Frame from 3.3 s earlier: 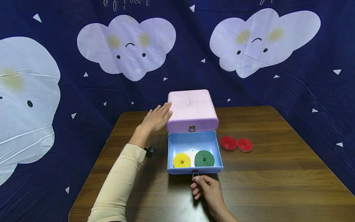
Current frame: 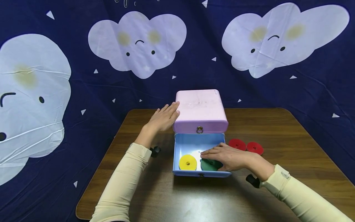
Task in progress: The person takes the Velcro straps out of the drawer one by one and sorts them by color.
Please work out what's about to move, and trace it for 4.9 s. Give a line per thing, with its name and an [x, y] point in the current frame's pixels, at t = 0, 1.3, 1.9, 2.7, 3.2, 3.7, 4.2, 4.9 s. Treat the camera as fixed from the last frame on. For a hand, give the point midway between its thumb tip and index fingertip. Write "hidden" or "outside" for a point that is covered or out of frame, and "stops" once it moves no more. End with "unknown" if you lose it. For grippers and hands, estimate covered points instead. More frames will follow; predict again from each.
green Velcro roll: [211, 163] [233, 154] [248, 158] [243, 164] stops
right hand: [209, 165] [232, 153] [247, 157] [242, 161] [241, 162] [242, 157] [234, 152] [198, 156]

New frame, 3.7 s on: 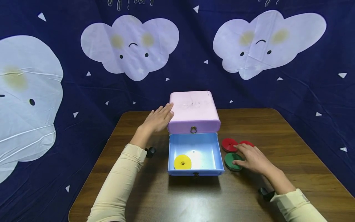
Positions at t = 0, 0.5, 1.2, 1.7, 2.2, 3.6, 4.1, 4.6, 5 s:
small yellow Velcro roll: [183, 163] [183, 163] [183, 163] [183, 163] [182, 163] [201, 150] [227, 157] [241, 175] [241, 180]
right hand: [234, 155] [227, 150] [192, 155] [183, 160] [182, 164] [202, 152] [229, 159] [242, 175] [241, 179]

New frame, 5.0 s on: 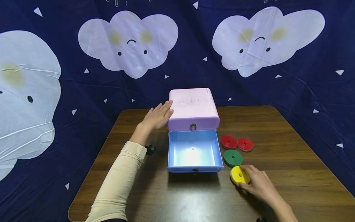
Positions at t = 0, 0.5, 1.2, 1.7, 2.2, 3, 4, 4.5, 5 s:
light blue drawer: [195, 153] [195, 153] [195, 153] [195, 153] [195, 153] [195, 153] [194, 153] [194, 148] [194, 144]
right hand: [240, 176] [238, 176] [223, 175] [202, 180] [197, 178] [194, 178] [193, 174] [193, 165] [192, 156]

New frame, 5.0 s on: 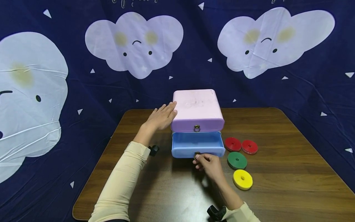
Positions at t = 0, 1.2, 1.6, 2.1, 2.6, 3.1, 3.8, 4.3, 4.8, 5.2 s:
light blue drawer: [197, 146] [197, 138] stops
right hand: [196, 158] [194, 145] [194, 143] [194, 141] [201, 141] [207, 145] [200, 151] [196, 151] [195, 152] [195, 155]

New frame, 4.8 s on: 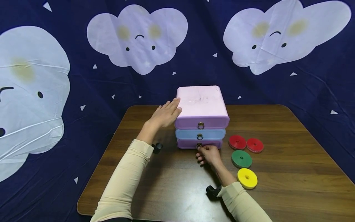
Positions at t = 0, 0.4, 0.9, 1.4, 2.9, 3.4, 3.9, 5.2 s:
purple drawer: [199, 144] [200, 146] [200, 151] [200, 154] [201, 163] stops
right hand: [199, 150] [199, 153] [200, 159] [200, 167] [201, 188] [207, 188] [226, 165] [213, 166]

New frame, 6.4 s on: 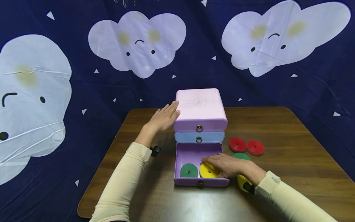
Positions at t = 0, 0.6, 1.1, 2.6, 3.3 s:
large yellow Velcro roll: [210, 171] [210, 170] [215, 166] [273, 185] [271, 188]
right hand: [208, 171] [209, 171] [216, 166] [272, 185] [269, 188]

